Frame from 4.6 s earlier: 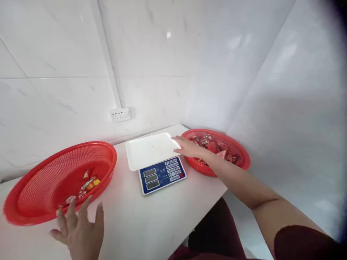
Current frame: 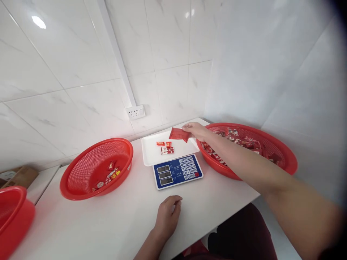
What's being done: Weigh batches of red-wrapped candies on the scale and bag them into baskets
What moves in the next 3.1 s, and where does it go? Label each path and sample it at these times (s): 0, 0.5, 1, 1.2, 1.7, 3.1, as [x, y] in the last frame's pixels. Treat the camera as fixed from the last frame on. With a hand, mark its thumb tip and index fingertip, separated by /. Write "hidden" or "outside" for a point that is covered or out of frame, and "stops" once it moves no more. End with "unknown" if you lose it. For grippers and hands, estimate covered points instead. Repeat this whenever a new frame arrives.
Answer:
flat plain red packet: [179, 134] [174, 139] stops
right hand: [183, 130]/[182, 130] [215, 150]/[209, 143] [227, 153]/[226, 151] [213, 151]/[214, 142] [222, 146]/[216, 142] [198, 135]/[196, 134]

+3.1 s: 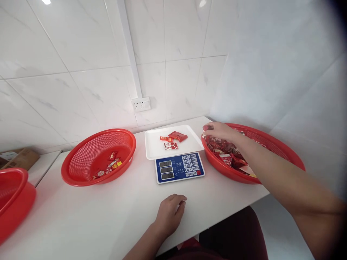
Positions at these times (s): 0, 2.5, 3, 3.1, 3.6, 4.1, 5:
small orange-red candy: [170, 140] [170, 140] [170, 140] [170, 140] [170, 140] [170, 140] [181, 162]
dark red candy with white emblem: hidden [181, 134] [180, 130] [182, 129] [196, 177] [193, 203] [196, 199]
small dark red candy: [208, 128] [177, 147] stops
right hand: [204, 132]/[202, 131] [184, 137]/[183, 135] [182, 132]/[182, 131] [184, 132]/[184, 131] [201, 182]/[197, 178] [195, 205]/[194, 208] [199, 199]/[199, 205]

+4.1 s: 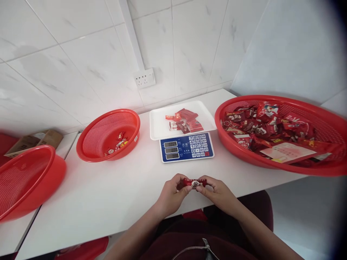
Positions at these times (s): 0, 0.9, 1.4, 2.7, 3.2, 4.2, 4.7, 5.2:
red plastic basket: [108, 134] [108, 134] [108, 134] [108, 134] [108, 134] [91, 138] [76, 139] [76, 139]
small orange-red candy: [177, 116] [187, 141] [195, 161] [198, 177] [197, 178] stops
left hand: [192, 186]/[190, 185] [184, 118]/[181, 114] [193, 160]/[195, 156] [202, 127]/[197, 114] [188, 124]/[184, 114] [94, 152]/[86, 147] unknown
right hand: [196, 185]/[196, 187] [202, 180]/[202, 185] [204, 185]/[200, 184] [202, 183]/[195, 180] [202, 184]/[195, 180] stops

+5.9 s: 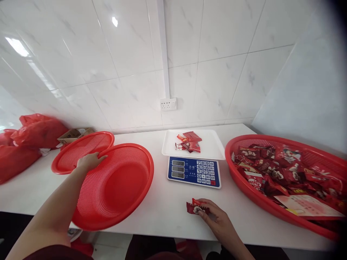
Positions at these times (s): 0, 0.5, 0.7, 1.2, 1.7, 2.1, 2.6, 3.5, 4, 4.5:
red plastic basket: [114, 185] [131, 152] [136, 142] stops
small orange-red candy: [180, 137] [180, 137] [180, 137] [180, 137] [180, 137] [180, 137] [180, 137] [183, 138] [163, 142] [140, 146]
red and white patterned packet: [179, 146] [179, 146] [179, 146] [179, 146] [179, 146] [179, 146] [176, 146] [131, 145] stops
flat plain red packet: [192, 136] [192, 136] [192, 136] [192, 136] [192, 136] [192, 136] [192, 136] [192, 136] [192, 136] [199, 138]
small dark red candy: [187, 146] [187, 146] [187, 146] [187, 146] [183, 142] [157, 132] hidden hidden hidden hidden

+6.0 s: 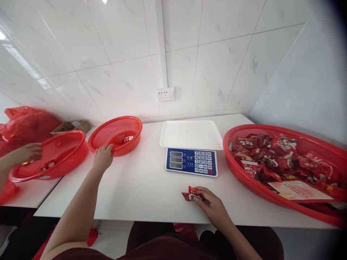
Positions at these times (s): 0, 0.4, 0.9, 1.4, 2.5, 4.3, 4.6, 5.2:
small orange-red candy: [192, 191] [194, 156] [190, 133] stops
dark red candy with white emblem: [190, 196] [187, 156] [179, 134] stops
dark red candy with pale picture: hidden hidden hidden hidden hidden hidden [219, 126] [192, 138]
left hand: [117, 150]/[116, 146] [175, 175]/[177, 169] [182, 189]/[186, 188] [183, 183]/[186, 187] [187, 186]/[188, 188] [187, 194]/[190, 192] [186, 196]/[190, 194] [188, 196]/[191, 195]
right hand: [194, 196]/[191, 194] [190, 156]/[189, 156] [188, 136]/[188, 126] [260, 153]/[269, 137] [282, 139]/[284, 134] [236, 140]/[239, 142] [226, 123]/[226, 125] [271, 132]/[271, 130]

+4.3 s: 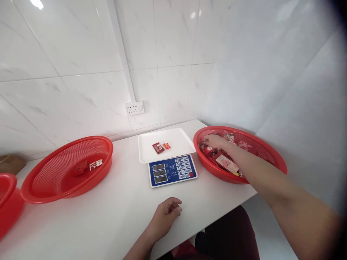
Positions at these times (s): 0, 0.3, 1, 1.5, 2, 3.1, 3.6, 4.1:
dark red candy with pale picture: hidden [190, 133] [171, 149] [171, 149] [183, 140] hidden hidden hidden
red, white and orange snack packet: hidden hidden hidden hidden hidden [193, 136] [170, 142] [170, 142]
right hand: [202, 142]/[204, 143] [193, 130]/[194, 131] [222, 132]/[221, 131] [194, 143]/[191, 138] [182, 140]/[183, 133] [196, 132]/[195, 124] [224, 166]/[214, 156] [219, 167]/[212, 155]

